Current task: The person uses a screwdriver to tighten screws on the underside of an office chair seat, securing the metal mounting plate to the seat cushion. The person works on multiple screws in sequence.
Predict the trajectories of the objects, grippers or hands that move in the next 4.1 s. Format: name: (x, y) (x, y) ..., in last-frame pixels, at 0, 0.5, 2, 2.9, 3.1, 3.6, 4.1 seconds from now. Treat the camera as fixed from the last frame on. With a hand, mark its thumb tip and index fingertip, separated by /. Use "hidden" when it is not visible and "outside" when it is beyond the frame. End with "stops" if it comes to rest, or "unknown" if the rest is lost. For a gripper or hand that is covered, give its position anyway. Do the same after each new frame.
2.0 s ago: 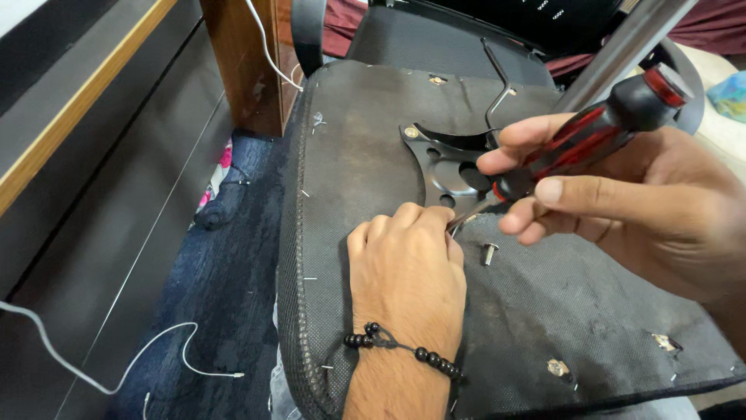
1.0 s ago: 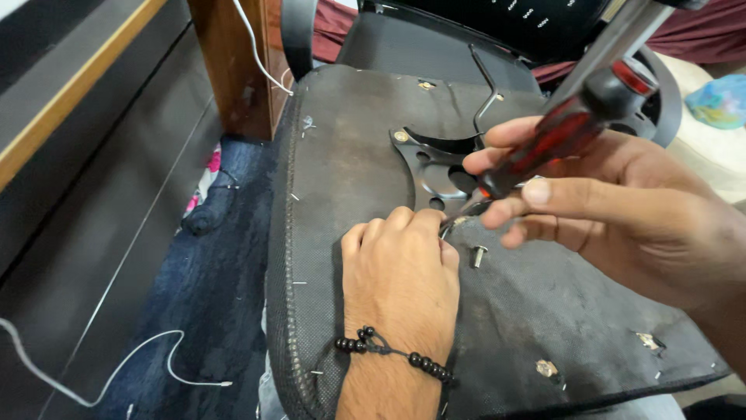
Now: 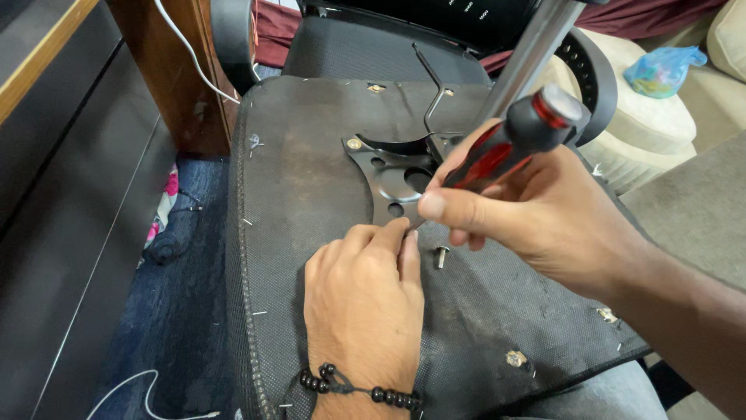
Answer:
red and black screwdriver: (494, 154) (508, 157) (513, 152) (512, 131) (502, 127) (485, 140) (482, 142)
right hand: (444, 210)/(451, 187) (453, 198)/(466, 186) (461, 183)/(478, 173) (478, 140)/(494, 151) (479, 153)/(472, 153) (506, 152)/(451, 127) (540, 140)/(482, 115)

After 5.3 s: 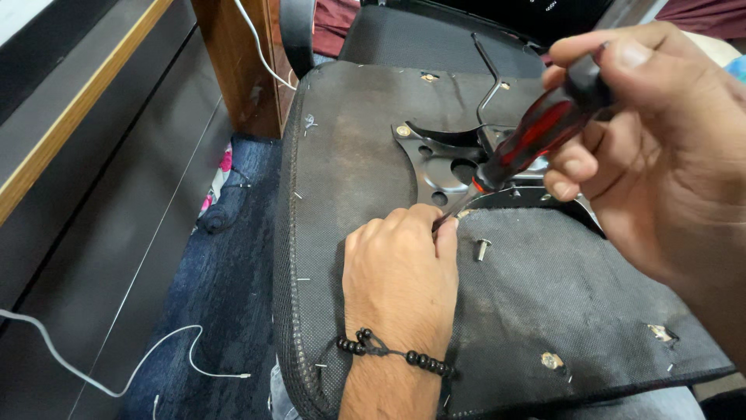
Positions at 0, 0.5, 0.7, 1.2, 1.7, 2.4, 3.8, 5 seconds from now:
red and black screwdriver: (539, 133) (537, 132) (534, 133) (519, 139) (492, 150) (558, 135) (530, 147) (535, 138)
left hand: (452, 221)/(437, 223) (454, 221)/(436, 231) (453, 221)/(433, 232) (448, 221)/(438, 216) (448, 225)/(436, 227) (456, 226)/(443, 221) (462, 219)/(452, 206) (464, 216)/(443, 221)
right hand: (635, 62)/(575, 66) (612, 68)/(589, 37) (587, 89)/(598, 22) (555, 97)/(569, 55) (511, 186)/(489, 129) (525, 150)/(555, 137) (554, 119)/(541, 87) (569, 86)/(545, 79)

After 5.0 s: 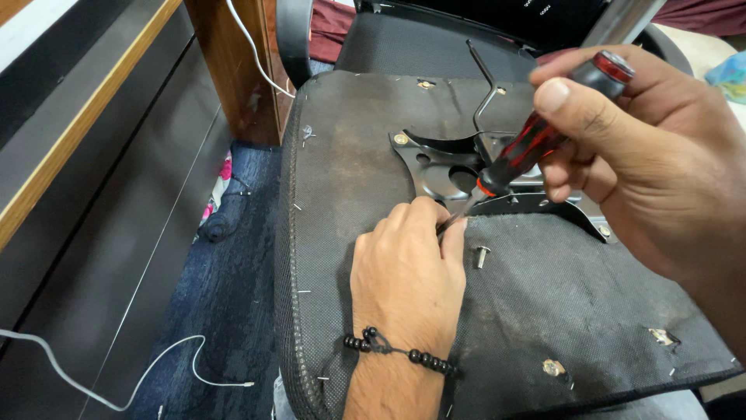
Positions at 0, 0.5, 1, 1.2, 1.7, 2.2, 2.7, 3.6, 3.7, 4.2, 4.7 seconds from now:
red and black screwdriver: (532, 142) (538, 143) (534, 135) (535, 135) (535, 134) (530, 135) (527, 132) (549, 159) (529, 153) (550, 141) (555, 137)
left hand: (463, 220)/(442, 225) (461, 218)/(444, 225) (460, 217)/(448, 216) (460, 216)/(448, 222) (462, 218)/(444, 224) (460, 216)/(442, 226) (460, 219)/(442, 223) (475, 214)/(459, 217) (469, 210)/(459, 213) (472, 218)/(462, 217) (469, 219)/(454, 215)
right hand: (564, 91)/(540, 84) (579, 86)/(544, 74) (614, 93)/(572, 54) (613, 71)/(567, 61) (638, 72)/(594, 45) (612, 73)/(583, 42) (616, 74)/(575, 35) (570, 90)/(559, 125) (571, 131)/(542, 121) (528, 166)/(498, 131) (499, 154)/(531, 162)

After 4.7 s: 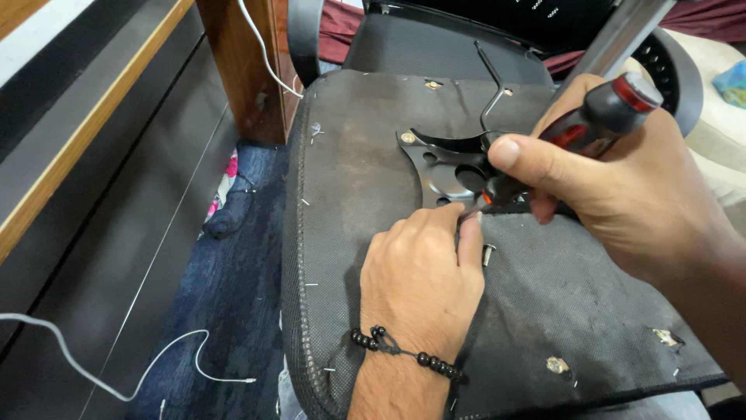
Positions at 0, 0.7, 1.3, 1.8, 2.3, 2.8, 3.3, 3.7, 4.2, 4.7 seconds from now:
red and black screwdriver: (562, 136) (534, 130) (526, 131) (530, 136) (533, 136) (530, 123) (529, 128) (516, 131) (538, 131) (513, 134)
left hand: (474, 218)/(459, 214) (466, 214)/(455, 213) (463, 211)/(452, 216) (467, 211)/(446, 220) (476, 214)/(445, 219) (463, 213)/(449, 218) (468, 215)/(453, 207) (462, 216)/(457, 205) (469, 215)/(439, 217) (465, 213)/(444, 226)
right hand: (505, 153)/(537, 161) (593, 92)/(609, 28) (574, 91)/(595, 37) (588, 91)/(599, 63) (604, 63)/(611, 39) (612, 61)/(620, 49) (600, 52)/(594, 45) (607, 74)/(584, 57) (653, 44)/(567, 53) (576, 39)/(558, 55)

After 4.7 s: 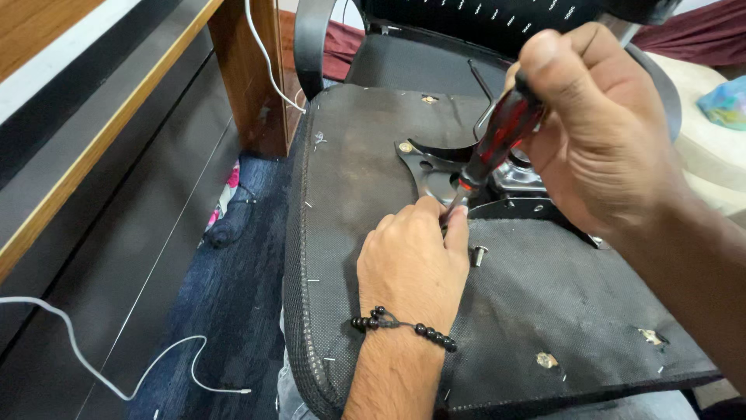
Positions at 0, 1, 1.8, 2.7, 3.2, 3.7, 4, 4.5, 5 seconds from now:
red and black screwdriver: (501, 134) (508, 195) (510, 131) (524, 148) (543, 159) (517, 146) (517, 160) (513, 138) (537, 144)
left hand: (461, 210)/(441, 224) (467, 216)/(445, 230) (463, 209)/(446, 217) (484, 211)/(456, 213) (479, 215)/(450, 221) (478, 209)/(452, 207) (475, 216)/(447, 216) (467, 208)/(458, 203) (471, 211)/(462, 203)
right hand: (552, 52)/(539, 66) (511, 165)/(511, 142) (583, 87)/(517, 150) (571, 85)/(538, 119) (578, 88)/(520, 131) (526, 131)/(492, 137) (457, 179)/(482, 167) (497, 168)/(472, 146) (509, 181)/(477, 156)

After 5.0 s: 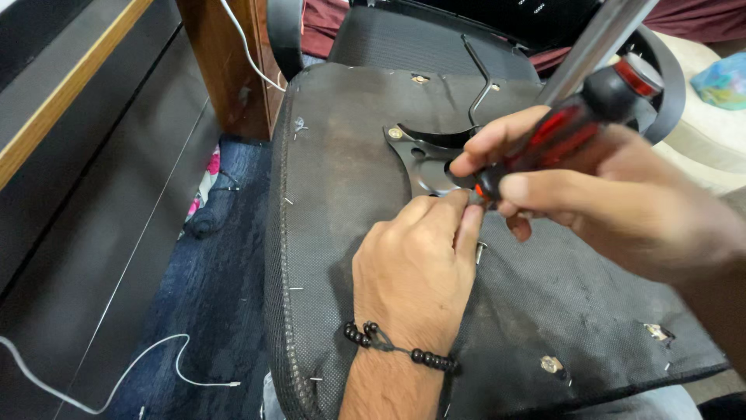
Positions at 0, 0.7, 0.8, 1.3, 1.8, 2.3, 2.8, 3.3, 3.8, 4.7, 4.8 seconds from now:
red and black screwdriver: (552, 138) (533, 123) (532, 128) (531, 118) (518, 125) (526, 125) (547, 131) (582, 159) (542, 131) (525, 142) (529, 144)
left hand: (476, 211)/(464, 202) (477, 203)/(460, 201) (477, 204)/(459, 205) (478, 201)/(461, 205) (468, 205)/(457, 203) (472, 206)/(459, 201) (479, 214)/(455, 210) (484, 216)/(459, 216) stops
right hand: (521, 181)/(483, 151) (488, 172)/(486, 156) (486, 174)/(482, 157) (485, 163)/(484, 155) (506, 160)/(482, 123) (525, 178)/(486, 140) (511, 180)/(482, 143) (520, 177)/(518, 151) (503, 180)/(486, 145) (522, 102)/(569, 38) (523, 94)/(577, 62)

